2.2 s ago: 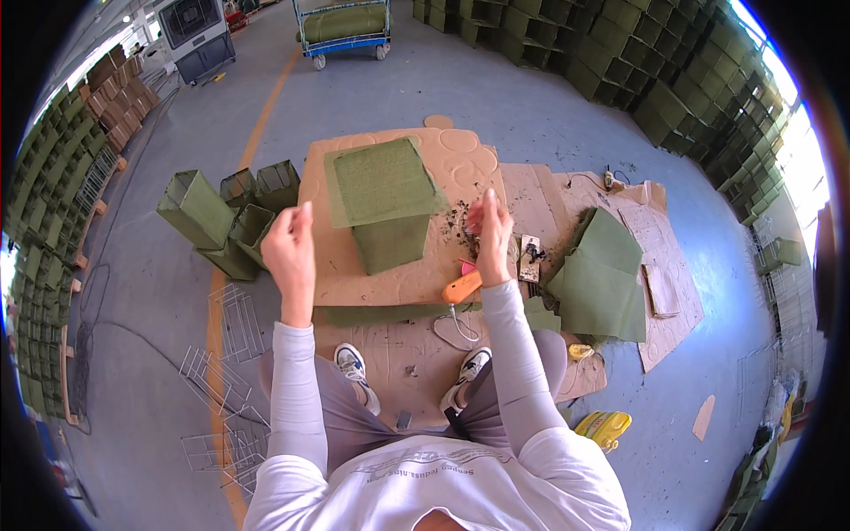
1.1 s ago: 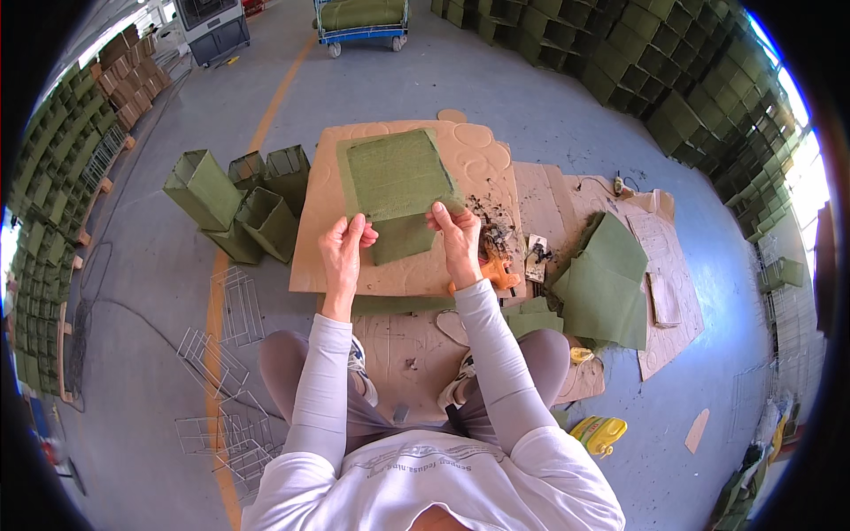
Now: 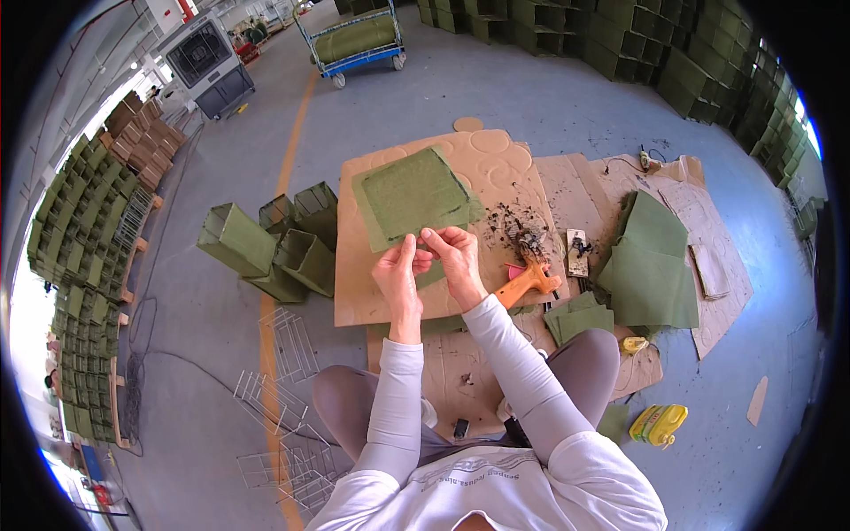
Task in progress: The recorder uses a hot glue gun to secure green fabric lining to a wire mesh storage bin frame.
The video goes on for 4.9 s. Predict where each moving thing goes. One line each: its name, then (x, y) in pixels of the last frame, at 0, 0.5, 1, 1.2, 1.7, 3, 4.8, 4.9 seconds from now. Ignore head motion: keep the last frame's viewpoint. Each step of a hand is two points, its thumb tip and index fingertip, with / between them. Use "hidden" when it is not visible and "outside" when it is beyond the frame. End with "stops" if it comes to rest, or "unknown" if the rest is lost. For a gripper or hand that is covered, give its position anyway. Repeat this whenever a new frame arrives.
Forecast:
left hand: (409, 234)/(418, 242) (414, 238)/(422, 246) (434, 235)/(445, 244) (432, 231)/(443, 239) (432, 228)/(442, 246) (448, 221)/(457, 236) (435, 229)/(439, 242) (437, 231)/(441, 244)
right hand: (424, 230)/(421, 235) (428, 232)/(426, 239) (453, 224)/(449, 233) (445, 225)/(443, 232) (445, 226)/(445, 235) (467, 211)/(465, 222) (460, 200)/(456, 212) (457, 203)/(457, 215)

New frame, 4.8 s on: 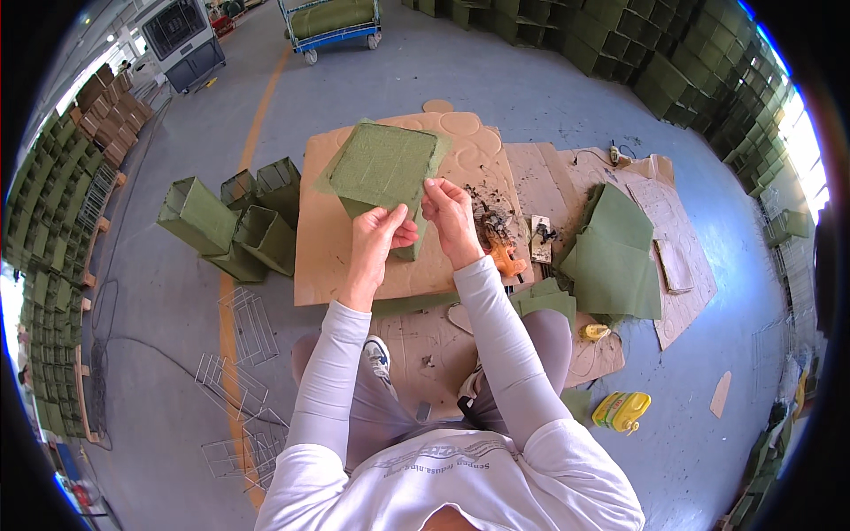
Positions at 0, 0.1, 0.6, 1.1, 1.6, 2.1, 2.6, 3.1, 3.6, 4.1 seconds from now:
orange hot glue gun: (501, 250) (501, 250) (501, 250) (501, 250) (501, 250) (501, 250) (496, 253) (529, 228) (524, 219) (520, 214)
left hand: (403, 205)/(407, 219) (406, 207)/(408, 222) (381, 207)/(390, 222) (339, 206)/(345, 202) (418, 213)/(406, 172) (415, 212)/(411, 183) (425, 212)/(426, 186) (406, 219)/(422, 199) (411, 230)/(425, 211) (417, 229)/(431, 212)
right hand: (430, 178)/(425, 190) (427, 181)/(426, 192) (439, 203)/(423, 216) (438, 211)/(439, 196) (450, 186)/(439, 202) (460, 195)/(448, 210) (469, 262)/(490, 280) (509, 256)/(512, 252) (517, 245)/(519, 246) (511, 237)/(516, 240)

